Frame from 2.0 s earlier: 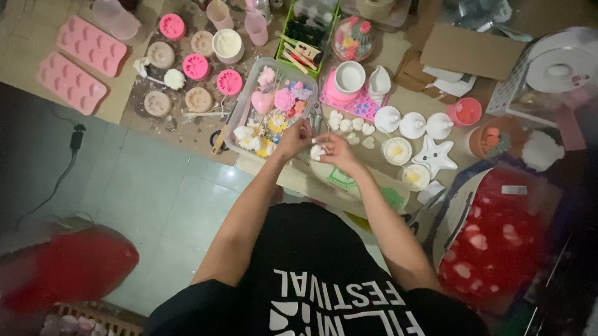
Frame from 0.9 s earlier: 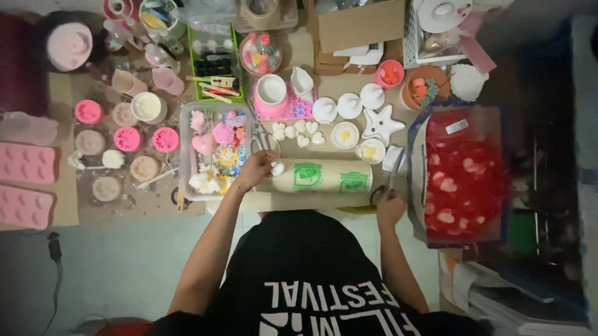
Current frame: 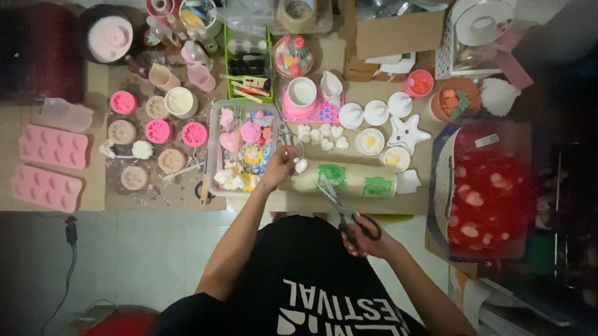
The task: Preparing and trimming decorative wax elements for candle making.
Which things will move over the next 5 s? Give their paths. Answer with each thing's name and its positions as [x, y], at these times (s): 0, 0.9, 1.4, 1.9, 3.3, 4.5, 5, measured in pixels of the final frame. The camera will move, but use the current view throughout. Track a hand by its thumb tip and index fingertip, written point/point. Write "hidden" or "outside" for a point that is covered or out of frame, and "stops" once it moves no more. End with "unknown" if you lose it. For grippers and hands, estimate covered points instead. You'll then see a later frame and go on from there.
black-handled scissors: [346, 213] [335, 184] [324, 188] [408, 189] hidden hidden hidden
white wax heart: [301, 166] [300, 163] [303, 150] [335, 131] [362, 189] [355, 205] [350, 228]
left hand: [294, 163]/[297, 152] [297, 160]/[298, 150] [297, 146]/[302, 138] [320, 130]/[323, 123] [350, 180]/[352, 161] [343, 182]/[371, 204] [343, 208]/[370, 203]
right hand: [358, 212]/[343, 239] [350, 198]/[356, 183] [334, 202]/[342, 191] [396, 199]/[406, 205] [365, 177]/[371, 173] [368, 200]/[387, 199] [359, 220]/[388, 224]

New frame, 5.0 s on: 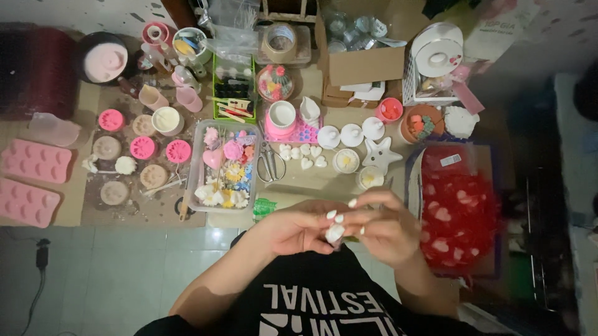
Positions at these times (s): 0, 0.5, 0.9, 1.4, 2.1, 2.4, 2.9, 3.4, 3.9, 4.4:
white wax heart: [335, 233] [335, 194] [331, 196] [334, 197] [337, 193] [343, 182] [338, 182] [338, 183] [346, 199] [341, 191]
left hand: [328, 216]/[352, 213] [328, 194]/[328, 179] [328, 203]/[324, 183] [334, 206]/[333, 185] [337, 204]/[338, 154] [343, 196]/[326, 137] [345, 191]/[328, 140] [338, 192]/[339, 153] [343, 211]/[352, 162] [342, 202]/[354, 146]
right hand: [343, 224]/[367, 225] [343, 211]/[355, 198] [361, 195]/[369, 194] [344, 190]/[343, 180] [357, 192]/[357, 180] [354, 189]/[354, 181] [355, 176]/[355, 169] [357, 171]/[348, 164] [350, 179]/[332, 179] [349, 197]/[355, 189]

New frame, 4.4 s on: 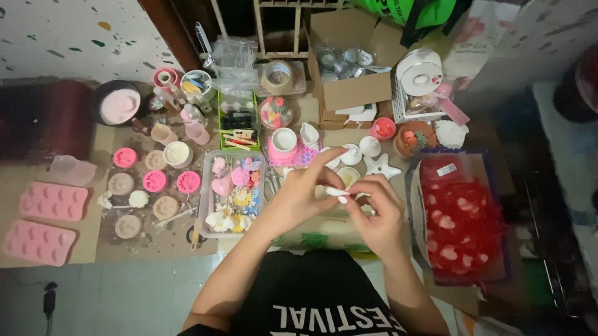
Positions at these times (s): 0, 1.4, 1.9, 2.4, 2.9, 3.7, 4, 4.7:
roll of plastic wrap with green print: [327, 233] [327, 233] [327, 233] [327, 233] [327, 233] [320, 228] [317, 224] [312, 226]
white wax heart: [336, 192] [344, 195] [336, 178] [269, 200] hidden hidden hidden hidden
left hand: [339, 202]/[344, 149] [339, 199]/[343, 168] [340, 185]/[322, 143] [276, 202]/[261, 192] [241, 200]/[241, 192] [272, 223]/[257, 208] [270, 206]/[258, 200] [291, 208]/[291, 207]
right hand: [345, 198]/[350, 189] [359, 188]/[356, 184] [349, 189]/[347, 181] [343, 197]/[350, 194] [345, 195]/[343, 194] [382, 219]/[384, 219] [361, 223]/[360, 219] [361, 226]/[363, 232]

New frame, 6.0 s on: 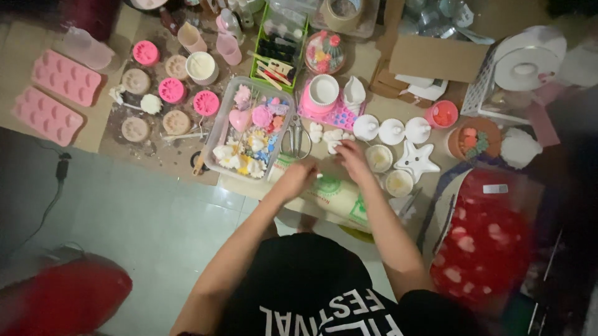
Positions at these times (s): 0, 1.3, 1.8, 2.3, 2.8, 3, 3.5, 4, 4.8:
black-handled scissors: [407, 207] [407, 207] [407, 207] [407, 207] [407, 207] [407, 207] [404, 228] [363, 254] [362, 229]
left hand: [314, 172]/[315, 168] [319, 160]/[320, 157] [323, 157]/[321, 157] [324, 165]/[323, 162] [326, 176]/[324, 165] [323, 172]/[325, 166] [324, 171]/[325, 168] [325, 174]/[328, 172] [325, 175]/[329, 173]
right hand: [337, 147]/[336, 141] [335, 172]/[325, 168] [322, 179]/[328, 158] [323, 178]/[324, 164] [325, 176]/[328, 172] [361, 188]/[368, 181] [382, 236]/[390, 239] [372, 259]/[339, 267] [356, 240]/[374, 227]

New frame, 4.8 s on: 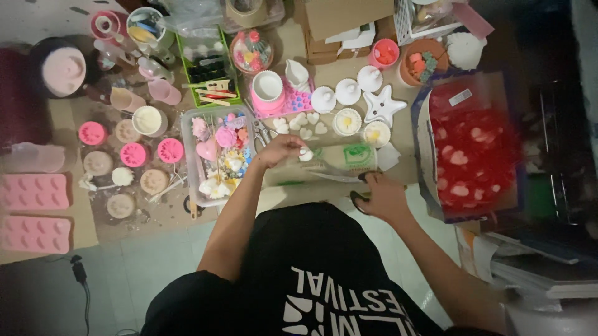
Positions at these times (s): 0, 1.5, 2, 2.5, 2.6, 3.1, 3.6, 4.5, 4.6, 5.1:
black-handled scissors: [351, 183] [398, 167] [388, 205] stops
white wax heart: [306, 154] [331, 122] [339, 129] [346, 147] [348, 153] [360, 197] [351, 212] [348, 192] [349, 191] [347, 198]
left hand: [303, 154]/[306, 150] [315, 124]/[321, 119] [323, 128]/[330, 122] [325, 145]/[338, 139] [331, 149]/[341, 143] [345, 183]/[351, 182] [338, 194]/[361, 199] [337, 199]/[344, 184] [341, 200]/[349, 183] [344, 213]/[353, 197]
right hand: [356, 197]/[366, 178] [389, 176]/[400, 180] [370, 166]/[364, 138] [350, 146]/[356, 144] [350, 150]/[357, 141] [356, 176]/[357, 169] [359, 204]/[365, 197] [361, 188]/[361, 182] [359, 186]/[360, 178] [364, 202]/[338, 170]

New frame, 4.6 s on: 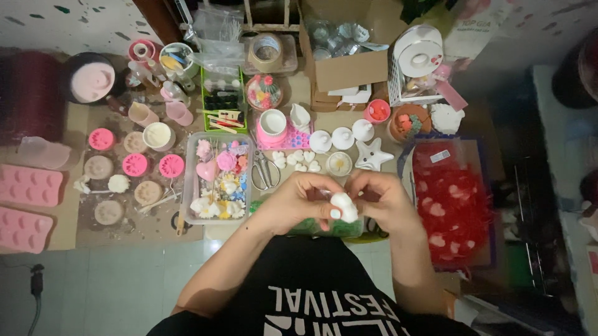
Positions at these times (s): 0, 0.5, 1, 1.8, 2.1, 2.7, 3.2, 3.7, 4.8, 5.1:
white wax heart: [344, 207] [342, 210] [340, 205] [354, 257] [344, 220] [340, 214] [341, 170] [341, 163] [344, 168] [346, 172]
left hand: [336, 212]/[344, 200] [339, 220]/[348, 207] [337, 210]/[336, 196] [342, 251]/[348, 240] [340, 222]/[341, 211] [335, 217]/[338, 203] [341, 176]/[345, 161] [342, 172]/[342, 128] [341, 172]/[341, 140] [341, 178]/[351, 145]
right hand: [353, 204]/[354, 198] [355, 216]/[336, 189] [356, 219]/[359, 207] [362, 181]/[361, 179] [382, 217]/[377, 203] [354, 213]/[358, 212] [349, 168]/[338, 157] [369, 154]/[362, 150] [364, 155]/[357, 149] [359, 164]/[344, 146]

